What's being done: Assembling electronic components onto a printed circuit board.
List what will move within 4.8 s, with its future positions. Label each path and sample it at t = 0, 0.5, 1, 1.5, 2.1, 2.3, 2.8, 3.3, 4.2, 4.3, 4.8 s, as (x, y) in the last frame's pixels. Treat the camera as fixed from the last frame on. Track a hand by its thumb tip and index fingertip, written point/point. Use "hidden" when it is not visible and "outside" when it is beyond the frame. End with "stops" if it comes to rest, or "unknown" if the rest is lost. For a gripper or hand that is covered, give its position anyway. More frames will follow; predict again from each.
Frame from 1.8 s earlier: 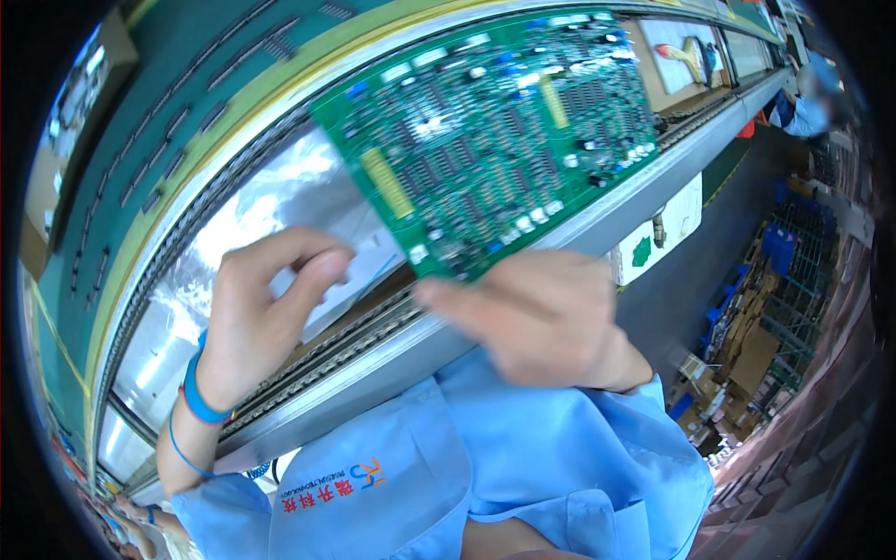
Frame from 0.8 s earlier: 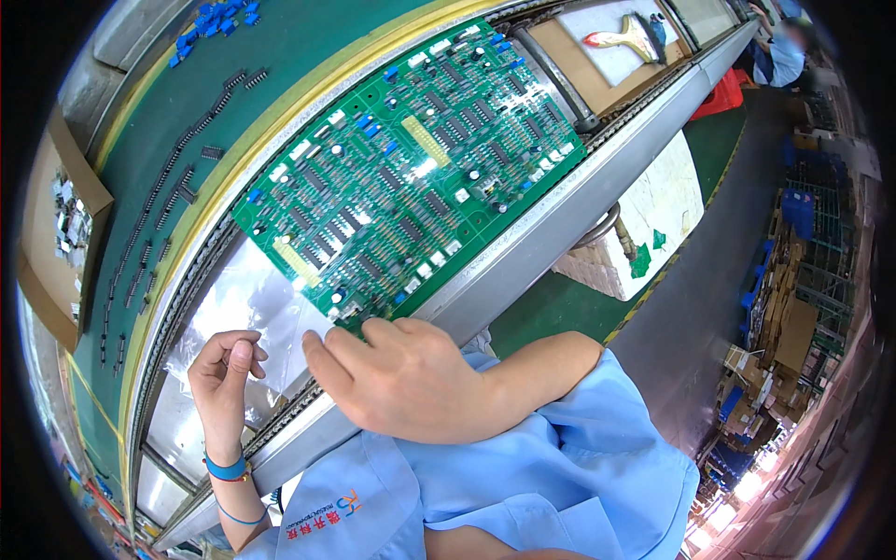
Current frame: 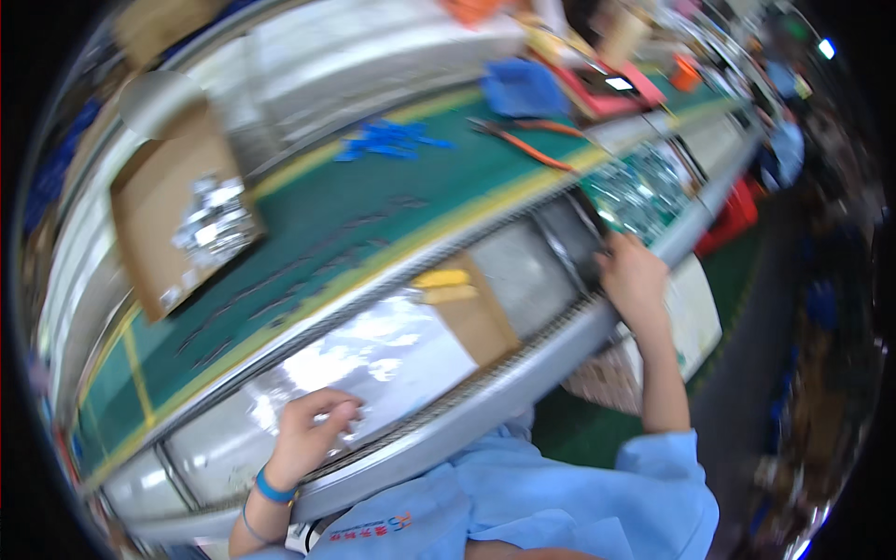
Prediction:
green printed circuit board: (637, 193) (632, 199) (623, 209) (598, 234) (598, 234) (598, 234) hidden hidden hidden hidden hidden
left hand: (351, 406)/(357, 405) (354, 406)/(355, 399) (361, 406)/(363, 402) (341, 418)/(341, 410) (342, 429)/(341, 423) (352, 430)/(350, 411) (375, 406)/(370, 397) (372, 411)/(364, 396) stops
right hand: (603, 259)/(614, 251) (650, 207)/(662, 208) (600, 131)/(608, 121) (255, 552)/(208, 534) outside/(219, 543) (290, 542)/(242, 526) (397, 377)/(379, 371) (420, 369)/(405, 359) (417, 372)/(389, 363) (417, 374)/(387, 363) (417, 382)/(380, 367)

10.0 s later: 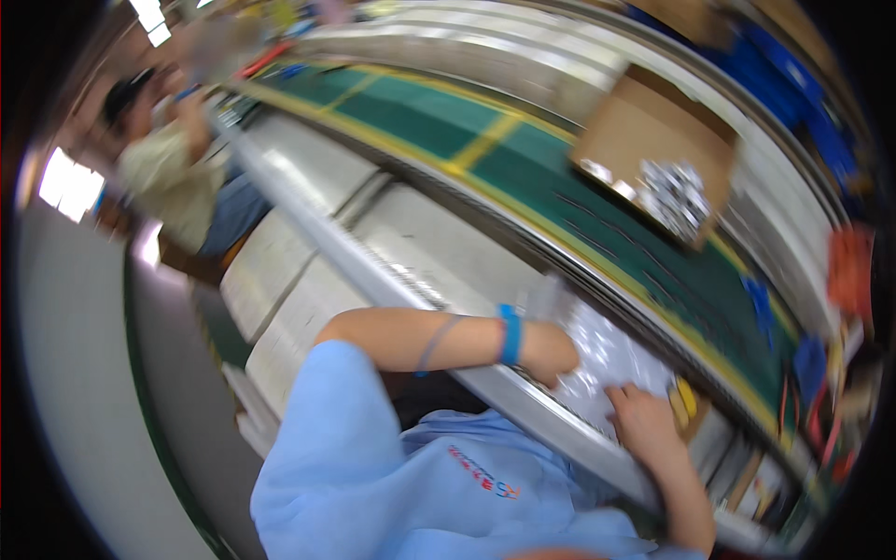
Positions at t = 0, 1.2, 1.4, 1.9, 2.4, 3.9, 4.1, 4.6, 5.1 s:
left hand: (547, 390)/(552, 373) (556, 397)/(560, 379) (551, 397)/(554, 377) (558, 391)/(562, 373) (560, 389)/(564, 371) (576, 388)/(586, 371) stops

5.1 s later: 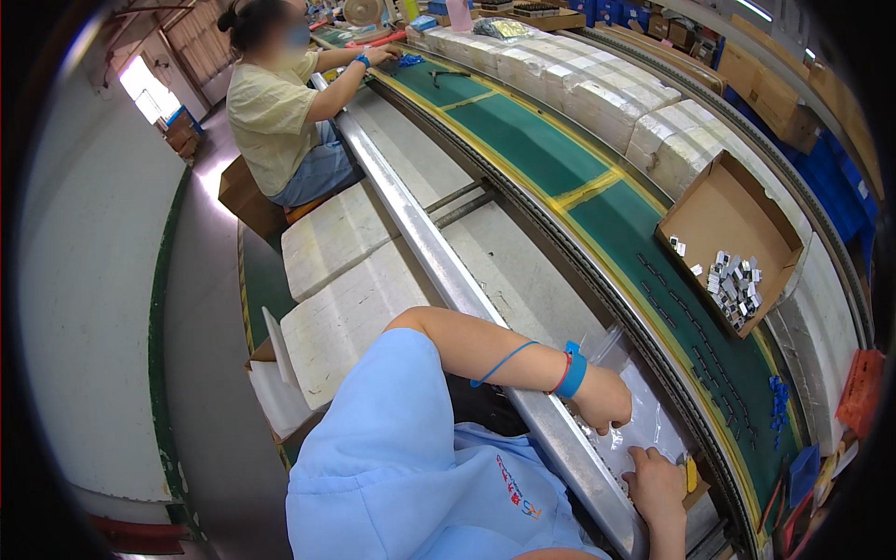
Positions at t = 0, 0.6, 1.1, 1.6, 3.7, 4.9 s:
left hand: (597, 436)/(608, 425) (597, 436)/(609, 425) (597, 435)/(608, 423) (596, 434)/(607, 421) (495, 424)/(557, 463) (770, 428)/(674, 447)

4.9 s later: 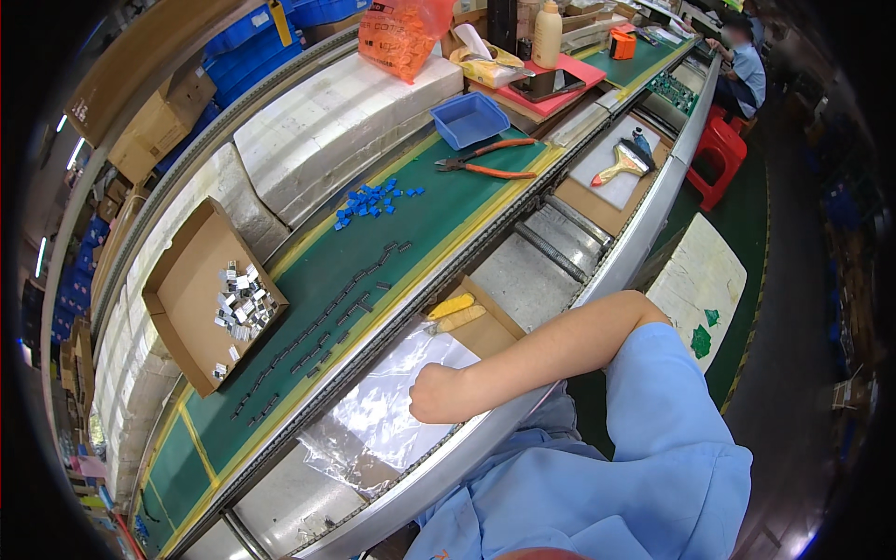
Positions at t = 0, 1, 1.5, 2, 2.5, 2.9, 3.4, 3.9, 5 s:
right hand: (444, 407)/(436, 402) (442, 407)/(436, 401) (446, 407)/(439, 401) (447, 408)/(437, 403) (451, 399)/(439, 396) (379, 395)/(368, 387) (400, 390)/(409, 389) (417, 394)/(425, 395) (425, 366)/(421, 371)

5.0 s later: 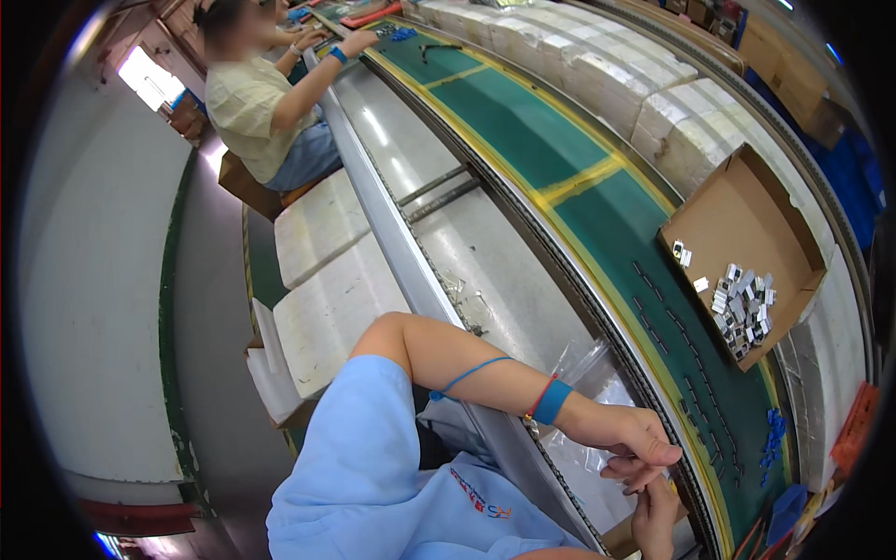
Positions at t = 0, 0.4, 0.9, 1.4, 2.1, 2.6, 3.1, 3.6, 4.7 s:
left hand: (678, 452)/(623, 489) (676, 468)/(628, 485) (664, 473)/(630, 481) (592, 518)/(593, 503) (577, 484)/(581, 477) (577, 487)/(580, 479) (588, 469)/(590, 465) (592, 445)/(595, 440) (583, 459)/(586, 444)
right hand: (641, 486)/(638, 482) (627, 483)/(627, 472) (635, 480)/(634, 474) (621, 484)/(628, 472) (604, 496)/(609, 489) (608, 491)/(612, 481) (604, 495)/(612, 486) (639, 490)/(644, 480) (624, 499)/(627, 486)

